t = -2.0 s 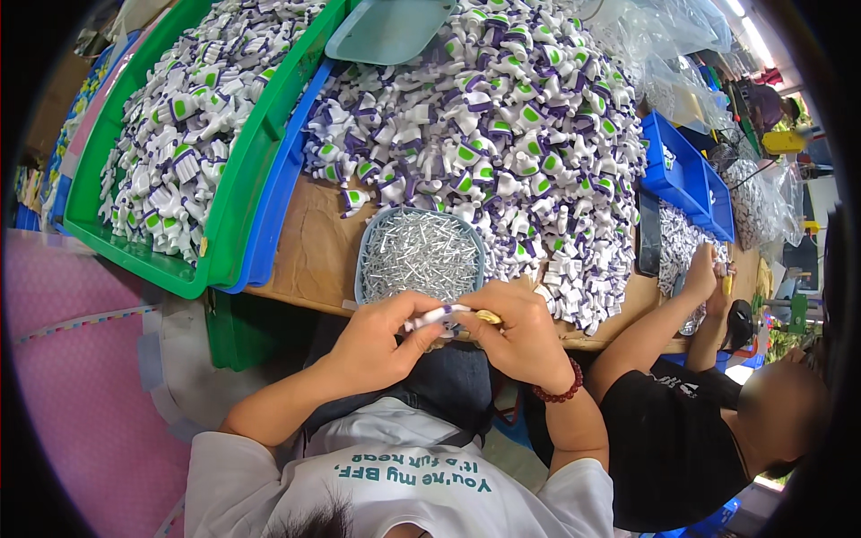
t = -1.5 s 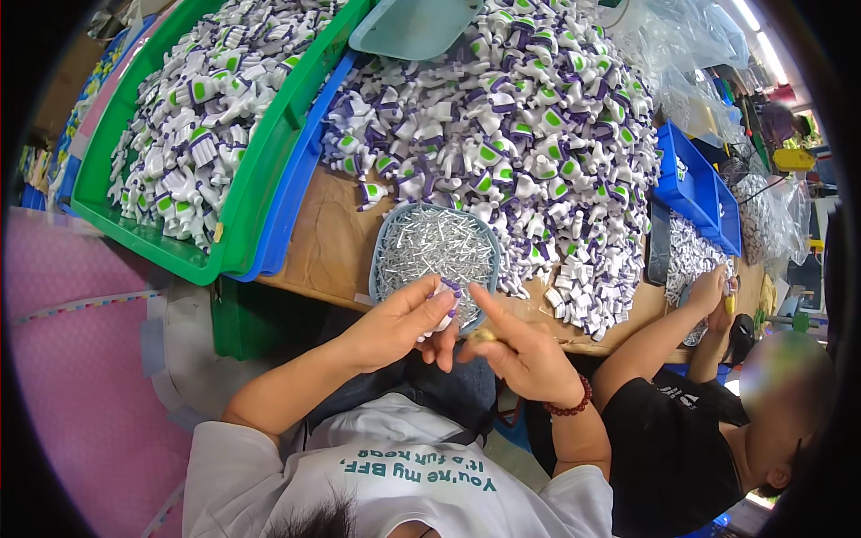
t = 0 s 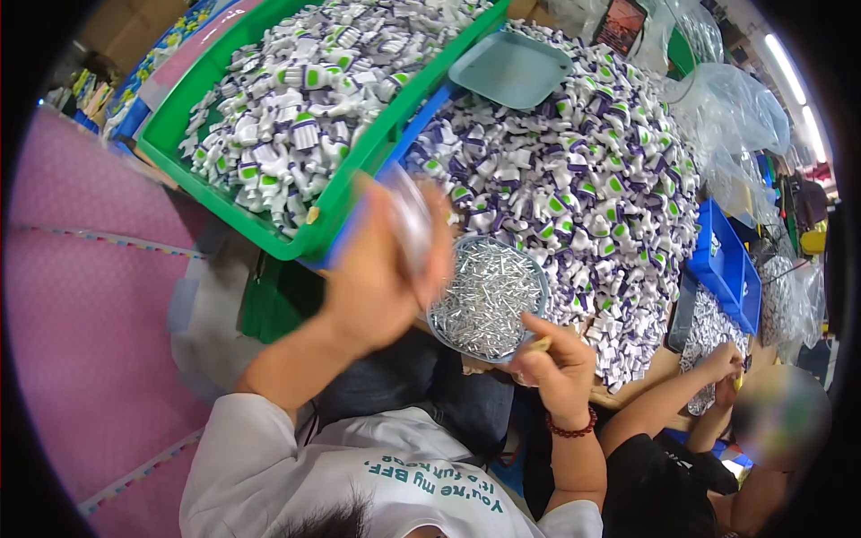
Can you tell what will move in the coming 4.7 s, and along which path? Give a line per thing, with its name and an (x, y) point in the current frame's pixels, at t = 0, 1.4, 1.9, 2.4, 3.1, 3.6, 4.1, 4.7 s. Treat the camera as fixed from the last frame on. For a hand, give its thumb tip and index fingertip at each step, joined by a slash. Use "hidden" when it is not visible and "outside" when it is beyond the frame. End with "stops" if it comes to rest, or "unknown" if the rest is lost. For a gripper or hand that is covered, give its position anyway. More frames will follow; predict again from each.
small yellow-handled tool: (538, 346) (510, 331) (534, 327) (566, 351) stops
white and purple toy body: hidden (494, 189) (491, 273) (511, 319) (506, 315) (482, 290) (510, 328) (512, 331)
left hand: (377, 213)/(440, 226) (482, 192)/(485, 188) (493, 286)/(502, 252) (502, 318)/(511, 302) (510, 327)/(513, 306) (478, 288)/(490, 278) (505, 331)/(511, 319) (508, 331)/(514, 324)
right hand: (521, 360)/(520, 325) (525, 338)/(518, 324) (528, 334)/(528, 319) (530, 332)/(536, 325) (523, 331)/(531, 322) (566, 342)/(568, 332) (554, 341)/(555, 329) (536, 347)/(541, 337)

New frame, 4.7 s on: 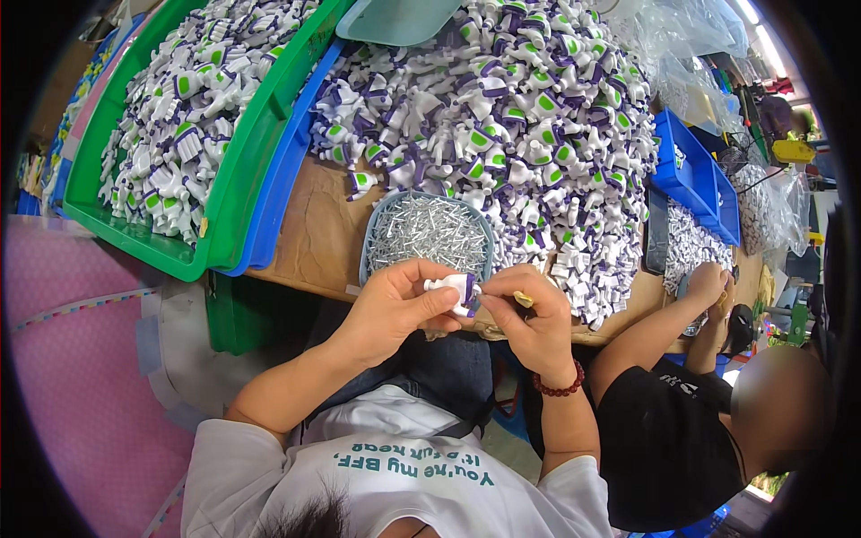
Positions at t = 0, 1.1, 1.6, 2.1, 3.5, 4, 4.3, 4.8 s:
small yellow-handled tool: (523, 299) (590, 267) (537, 286) (538, 274) (492, 291) (461, 323) (457, 332) (441, 331)
white and purple toy body: (455, 292) (456, 303) (456, 293) (447, 287) (455, 311) (448, 299) (447, 306) (432, 317)
small white plastic leg piece: (479, 289) (482, 311) (480, 307) (473, 296) hidden hidden hidden hidden
left hand: (449, 293)/(456, 283) (453, 310)/(460, 294) (452, 298)/(460, 287) (441, 291)/(447, 279) (455, 317)/(451, 306) (442, 275)/(454, 304) (444, 292)/(450, 316) (431, 307)/(434, 321)
right hand: (487, 303)/(489, 292) (590, 271)/(593, 265) (496, 297)/(489, 280) (482, 290)/(484, 264) (475, 300)/(471, 271) (457, 340)/(458, 275) (453, 346)/(448, 291) (441, 340)/(433, 300)

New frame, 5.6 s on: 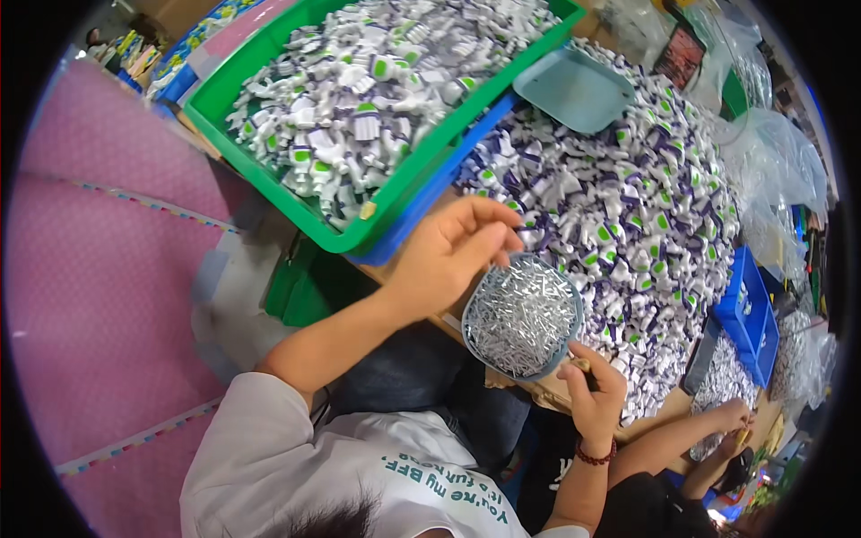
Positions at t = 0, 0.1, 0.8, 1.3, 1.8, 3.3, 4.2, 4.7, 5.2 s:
small yellow-handled tool: (570, 356) (566, 366) (558, 360) (544, 353) (595, 377) (575, 383) (585, 371) (601, 382) (594, 404)
white and purple toy body: hidden hidden (533, 214) (498, 304) (540, 343) (531, 346) (529, 345) (537, 355) (538, 361)
left hand: (493, 230)/(511, 223) (500, 221)/(507, 207) (524, 191)/(530, 189) (503, 320)/(517, 284) (533, 349)/(548, 339) (530, 356)/(542, 341) (528, 349)/(536, 337) (530, 352)/(540, 350) (530, 351)/(541, 355)
right hand: (568, 374)/(573, 351) (558, 373)/(566, 353) (554, 364)/(558, 354) (548, 359)/(548, 344) (556, 358)/(564, 352) (543, 361)/(554, 350) (580, 376)/(587, 363) (559, 369)/(567, 361) (556, 381)/(562, 375)

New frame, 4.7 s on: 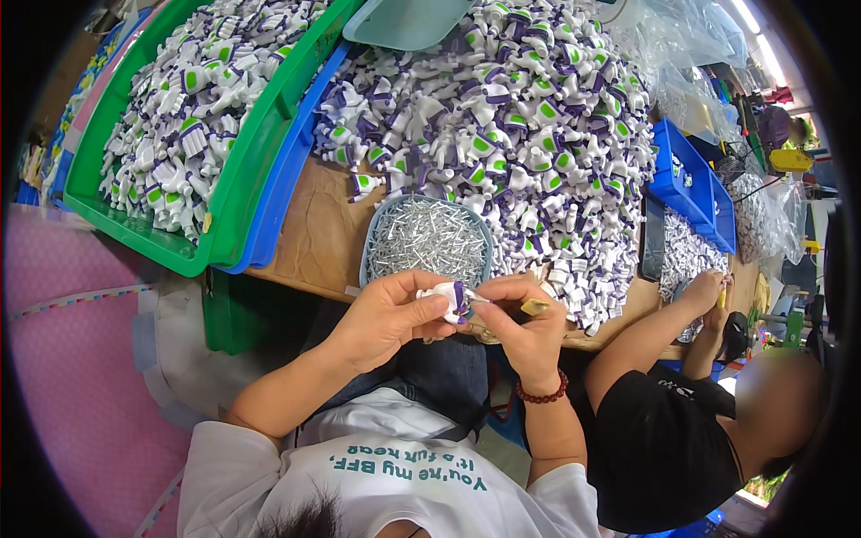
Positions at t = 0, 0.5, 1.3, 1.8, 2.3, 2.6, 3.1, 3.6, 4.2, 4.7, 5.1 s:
small yellow-handled tool: (533, 307) (533, 332) (492, 330) (485, 342) (469, 347) (532, 310) (557, 310) (536, 301) (520, 315) (498, 310) (461, 338)
white and purple toy body: (448, 300) (452, 305) (452, 310) (452, 311) (446, 308) (430, 294) (443, 297) (445, 300) (446, 307) (450, 315) (443, 302)
small white plastic leg piece: (478, 299) (470, 308) (473, 309) (466, 304) (458, 300) (453, 297) (471, 303) (468, 307) hidden hidden hidden
small white plastic leg piece: hidden hidden hidden hidden hidden hidden (523, 279) (477, 288) hidden hidden hidden
left hand: (438, 300)/(450, 294) (437, 299)/(454, 298) (442, 317)/(459, 295) (442, 339)/(453, 324) (447, 327)/(456, 312) (425, 305)/(439, 282) (439, 299)/(453, 287) (439, 301)/(450, 291) (451, 318)/(454, 301) (451, 316)/(457, 308) (435, 284)/(453, 309)
right hand: (479, 307)/(484, 295) (480, 321)/(483, 313) (480, 321)/(471, 296) (478, 332)/(471, 310) (473, 333)/(468, 311) (532, 311)/(532, 294) (529, 294)/(526, 272) (483, 298)/(481, 280) (482, 311)/(477, 300) (483, 306)/(476, 267) (446, 359)/(450, 277)

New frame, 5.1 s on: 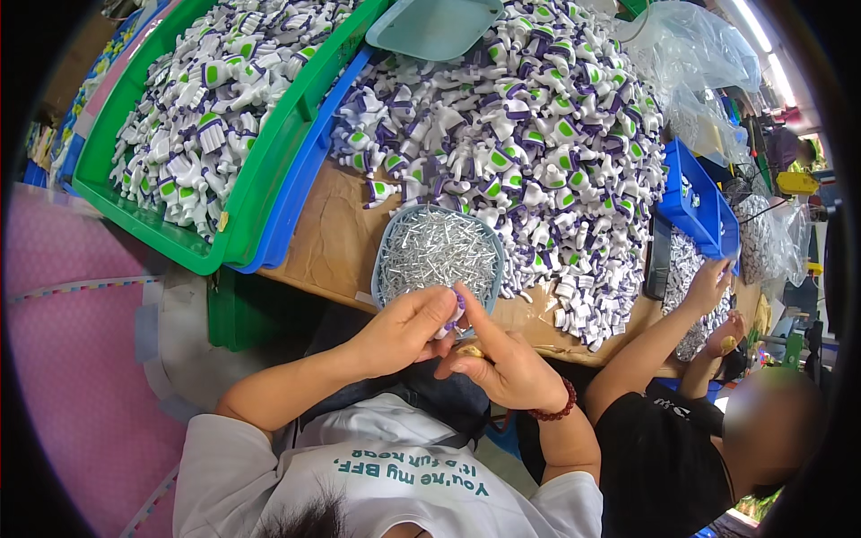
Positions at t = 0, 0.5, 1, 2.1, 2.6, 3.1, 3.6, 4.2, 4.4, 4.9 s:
small yellow-handled tool: (470, 350) (462, 355) (508, 336) (473, 290) (469, 297) (496, 321) (558, 287) (523, 313) (521, 314) (567, 300)
white and purple toy body: (453, 313) (453, 338) (413, 268) hidden hidden hidden hidden hidden hidden hidden
white and purple toy body: (381, 192) (381, 192) (381, 192) (395, 212) (430, 296) (452, 325) (457, 295) (457, 292) (455, 292) (431, 267)
small metal pin: hidden hidden hidden hidden hidden hidden (514, 290) (481, 297) hidden hidden
left hand: (446, 295)/(462, 321) (458, 329)/(454, 343) (366, 229)/(421, 267) (383, 221)/(389, 196) (438, 318)/(445, 292) (454, 340)/(466, 322) (454, 305)/(469, 287) (453, 302)/(460, 280) (455, 304)/(461, 281) (430, 275)/(439, 255)
right hand: (453, 369)/(462, 288) (445, 373)/(444, 304) (460, 355)/(465, 280) (490, 299)/(480, 281) (488, 305)/(479, 288) (481, 324)/(477, 309) (521, 284)/(516, 289) (483, 301)/(485, 292) (481, 299)/(485, 291) (549, 296)/(550, 289)

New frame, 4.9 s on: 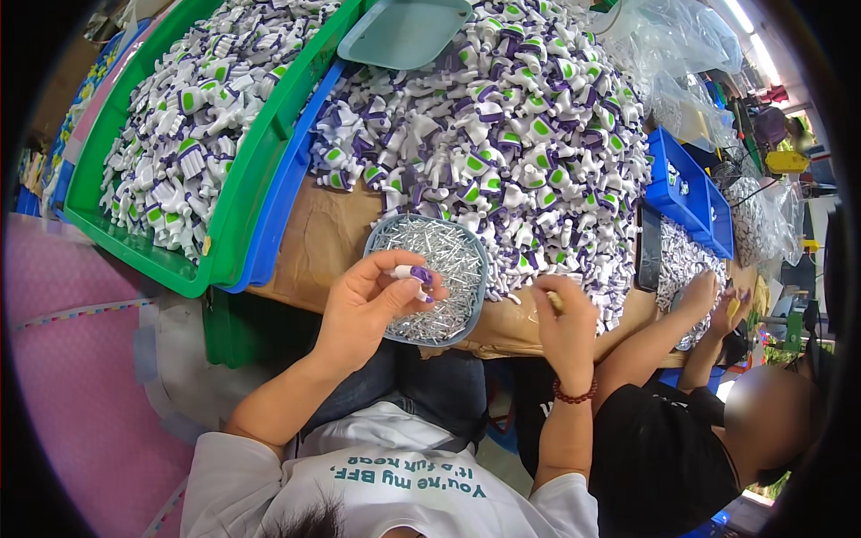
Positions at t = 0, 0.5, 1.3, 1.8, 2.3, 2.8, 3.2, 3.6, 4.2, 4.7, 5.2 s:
small yellow-handled tool: (556, 300) (534, 314) (528, 340) (528, 345) (554, 279) (566, 301) (546, 319) (531, 327) (513, 324) (469, 347) (457, 358)
white and purple toy body: (413, 277) (440, 307) (453, 322) (454, 327) (453, 330) (454, 320) (448, 308) (449, 314) (444, 320) (445, 315) (445, 338)
small white plastic leg piece: hidden hidden hidden hidden hidden (532, 281) (491, 299) (473, 315) hidden hidden hidden
left hand: (413, 284)/(422, 264) (442, 315)/(448, 298) (442, 316)/(455, 313) (454, 329)/(461, 317) (452, 336)/(460, 320) (450, 326)/(457, 311) (445, 316)/(452, 302) (448, 319)/(452, 306) (453, 338)/(449, 315) (435, 307)/(449, 325) (445, 328)/(454, 338)
right hand: (537, 298)/(538, 290) (517, 317)/(517, 297) (479, 337)/(478, 326) (504, 337)/(502, 328) (563, 284)/(562, 274) (526, 289)/(535, 281) (492, 313)/(495, 291) (486, 322)/(485, 311) (475, 325)/(474, 311) (467, 360)/(467, 302) (453, 371)/(446, 323)

